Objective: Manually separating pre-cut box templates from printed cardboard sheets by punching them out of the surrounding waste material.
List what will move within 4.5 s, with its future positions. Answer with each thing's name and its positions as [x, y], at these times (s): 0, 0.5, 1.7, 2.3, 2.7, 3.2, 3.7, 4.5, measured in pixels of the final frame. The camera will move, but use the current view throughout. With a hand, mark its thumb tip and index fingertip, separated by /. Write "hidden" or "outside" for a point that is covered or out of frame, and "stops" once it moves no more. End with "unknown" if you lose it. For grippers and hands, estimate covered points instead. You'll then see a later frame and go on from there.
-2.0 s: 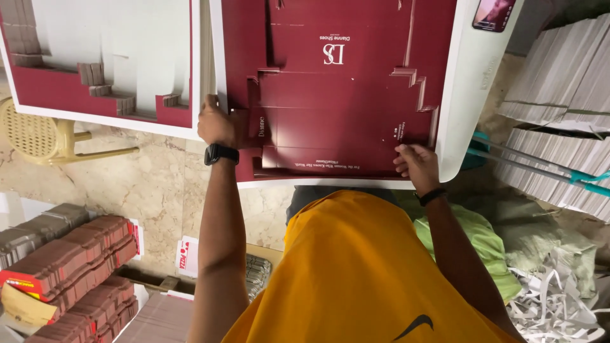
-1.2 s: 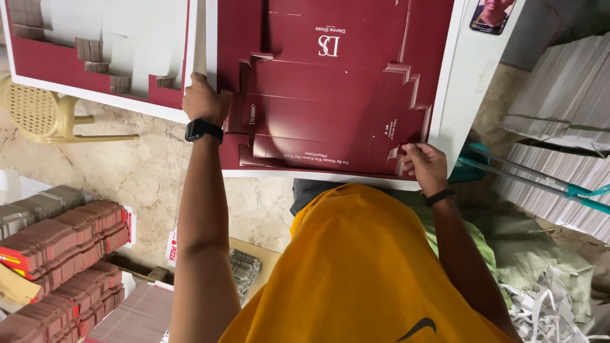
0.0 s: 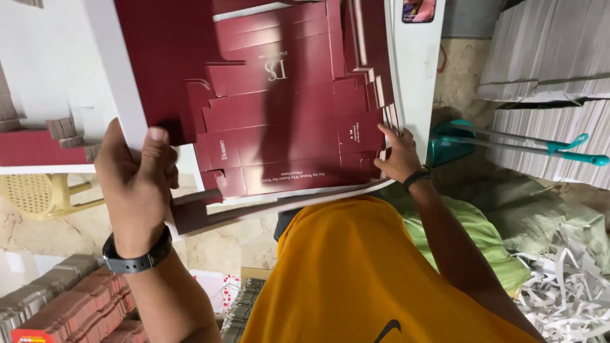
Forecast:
thick bunch of maroon cardboard waste frames: [255, 91] [258, 88] [286, 127] [186, 160] [35, 241] outside outside [58, 60]
left hand: [157, 126]/[152, 144] [131, 108]/[130, 134] [190, 169]/[198, 177] [7, 280]/[21, 274] outside outside outside [75, 159]/[88, 160]
right hand: [377, 162]/[379, 126] [408, 145]/[413, 137] [397, 163]/[402, 144] [469, 116]/[485, 91] [272, 172]/[244, 144] outside outside outside

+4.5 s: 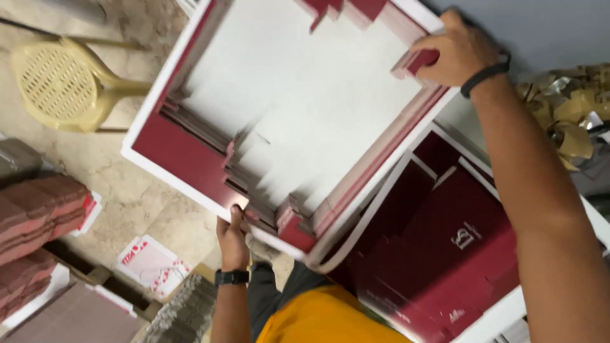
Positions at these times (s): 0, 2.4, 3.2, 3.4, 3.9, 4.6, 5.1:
thick bunch of maroon cardboard waste frames: [295, 110] [297, 119] [290, 113] [290, 100] [279, 92] [284, 90] [290, 83]
left hand: [233, 202]/[240, 206] [292, 205]/[293, 203] [229, 193]/[239, 142] [171, 149]/[206, 123] [155, 166]/[192, 120] outside outside
right hand: [421, 68]/[413, 45] [416, 69]/[436, 63] [283, 259]/[299, 233] [273, 249]/[290, 218] [278, 238]/[289, 202] stops

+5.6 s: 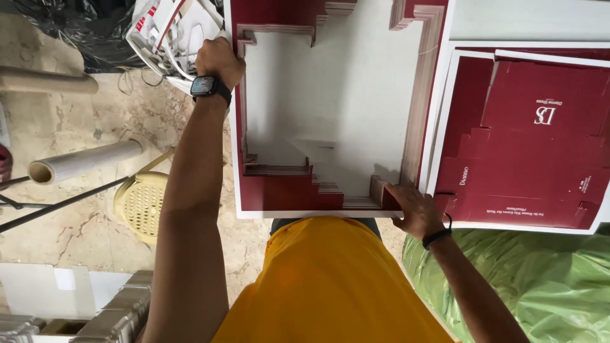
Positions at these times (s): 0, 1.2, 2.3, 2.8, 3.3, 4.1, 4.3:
left hand: [239, 60]/[226, 56] [275, 219]/[288, 175] [277, 217]/[287, 172] [272, 198]/[287, 171] [272, 199]/[286, 172] [373, 234]/[376, 204] [456, 248]/[455, 216]
right hand: [396, 216]/[388, 184] [391, 218]/[381, 183] [411, 99]/[415, 101] outside/[406, 20] [395, 14]/[404, 24] [490, 243]/[497, 241] [532, 246]/[538, 246]

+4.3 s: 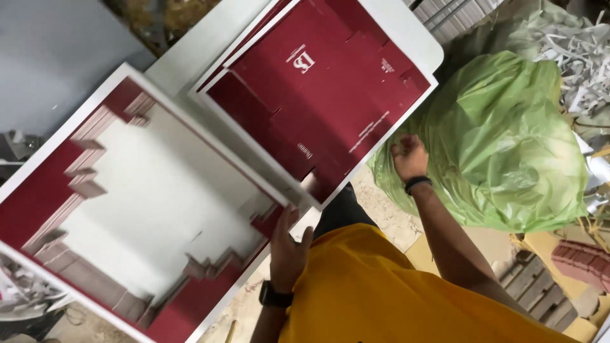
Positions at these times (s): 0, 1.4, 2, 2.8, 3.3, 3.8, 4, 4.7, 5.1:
thin maroon cardboard waste frame: [319, 95] [324, 76] [348, 46] outside [333, 70] [309, 41] [294, 56] [148, 241] [151, 237]
stack of maroon shoe box templates: [322, 95] [322, 95] [336, 61] [314, 79] stops
left hand: [310, 228]/[291, 205] [306, 159]/[297, 171] [301, 140]/[288, 153] [300, 140]/[282, 144] [310, 157]/[302, 154] [302, 171]/[286, 181] [301, 216]/[286, 227] outside [269, 320]/[267, 324]
right hand: [396, 146]/[401, 140] [417, 65]/[420, 65] [442, 11]/[441, 14] outside [384, 2]/[383, 7] outside outside [63, 92]/[92, 88] [44, 29]/[91, 42]

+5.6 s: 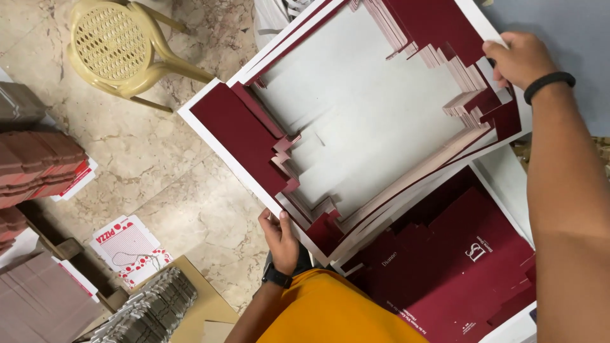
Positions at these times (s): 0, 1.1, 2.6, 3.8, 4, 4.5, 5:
thin maroon cardboard waste frame: [353, 110] [347, 108] [354, 127] [359, 109] [366, 109] [362, 110] [359, 106]
left hand: [282, 214]/[275, 211] [251, 187]/[237, 182] [236, 157]/[271, 128] [321, 135]/[320, 113] [365, 40]/[374, 20] outside outside
right hand: [490, 45]/[487, 59] [482, 59]/[498, 28] [311, 253]/[334, 222] [318, 245]/[328, 212] [323, 246]/[334, 216] [318, 247]/[334, 215] [318, 247]/[334, 216]

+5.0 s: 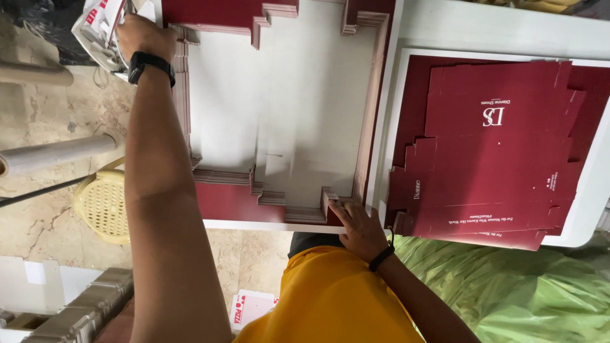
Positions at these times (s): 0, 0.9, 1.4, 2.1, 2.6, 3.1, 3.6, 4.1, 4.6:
thin maroon cardboard waste frame: [272, 105] [287, 122] stops
stack of maroon shoe box templates: [486, 154] [489, 152] [460, 140] [451, 144] [461, 145] [467, 146] [475, 150] [464, 156] [459, 154]
right hand: [345, 232]/[332, 202] [391, 220]/[408, 190] [515, 205]/[541, 184] [549, 183]/[572, 154] [552, 184]/[571, 163] [573, 180]/[590, 171] [606, 173]/outside [570, 197]/[586, 174] [555, 224]/[549, 185]

